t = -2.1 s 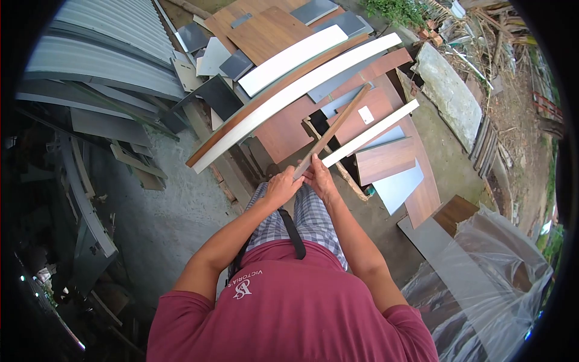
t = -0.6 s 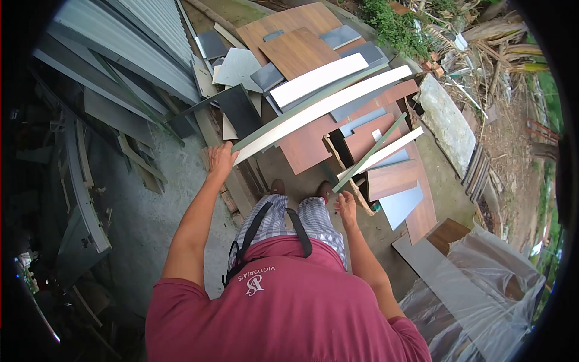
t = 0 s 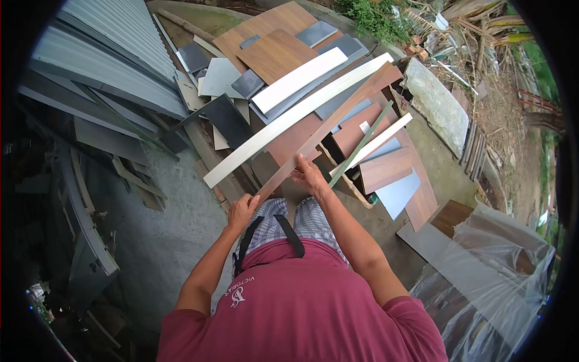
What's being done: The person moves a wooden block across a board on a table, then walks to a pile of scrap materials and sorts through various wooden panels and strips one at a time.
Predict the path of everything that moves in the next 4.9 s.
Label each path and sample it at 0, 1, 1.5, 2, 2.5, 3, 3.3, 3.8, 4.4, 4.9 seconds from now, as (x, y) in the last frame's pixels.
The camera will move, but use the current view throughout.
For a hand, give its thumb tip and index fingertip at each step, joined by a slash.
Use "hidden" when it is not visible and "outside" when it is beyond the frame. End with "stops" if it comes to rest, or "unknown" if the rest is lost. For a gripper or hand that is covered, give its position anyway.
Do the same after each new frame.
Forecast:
long brown wooden strip: (317, 138) (326, 128) (326, 128) (326, 128) (326, 128) (326, 128) (326, 128) (326, 128) (326, 128) (333, 130)
long white strip: (293, 116) (297, 115) (329, 139) (363, 180) (374, 194) (371, 197) (368, 201) stops
left hand: (258, 197)/(252, 202) (247, 165)/(237, 153) (257, 218)/(245, 206) (297, 220)/(290, 205) (328, 210)/(328, 199) (326, 216)/(326, 205) (326, 216)/(326, 204) (310, 217)/(304, 202) (284, 179)/(271, 164) (280, 181)/(273, 173)
right hand: (301, 154)/(294, 159) (341, 205)/(340, 205) (304, 155)/(294, 159) (359, 183)/(346, 186) (368, 201)/(371, 204) (362, 169)/(366, 157) (358, 182)/(361, 168) (365, 206)/(372, 207) (367, 202)/(367, 204) (359, 206)/(363, 207)

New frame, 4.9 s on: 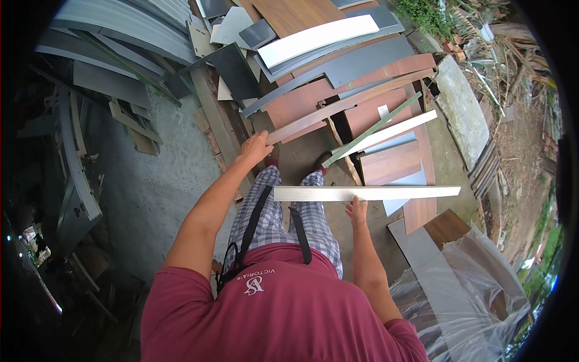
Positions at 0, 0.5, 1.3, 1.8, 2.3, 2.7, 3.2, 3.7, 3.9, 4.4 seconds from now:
gray notched panel: (345, 70) (342, 71) (357, 96) (388, 172) (381, 175) stops
left hand: (271, 148)/(265, 137) (265, 110)/(258, 100) (267, 139)/(256, 135) (305, 183)/(296, 177) (312, 187)/(306, 180) (312, 191)/(310, 179) (295, 192)/(293, 178) (258, 181)/(259, 176) (233, 177)/(234, 175) (229, 176)/(226, 174)
right hand: (355, 194)/(359, 196) (340, 204)/(350, 202) (330, 206)/(329, 206) (333, 204)/(333, 203) (333, 208)/(332, 206) (331, 202)/(332, 202) (327, 198)/(327, 198) (323, 198)/(323, 198) (320, 198)/(321, 199) (307, 204)/(309, 202)

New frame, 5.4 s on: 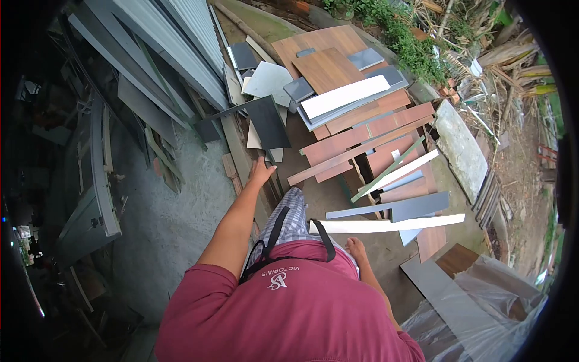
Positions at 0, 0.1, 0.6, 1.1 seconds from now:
left hand: (275, 167)/(262, 157) (292, 140)/(278, 127) (322, 118)/(315, 90) (327, 126)/(326, 100)
right hand: (348, 239)/(348, 239) (351, 237)/(351, 238) (347, 226)/(345, 228) (353, 232)/(352, 233)

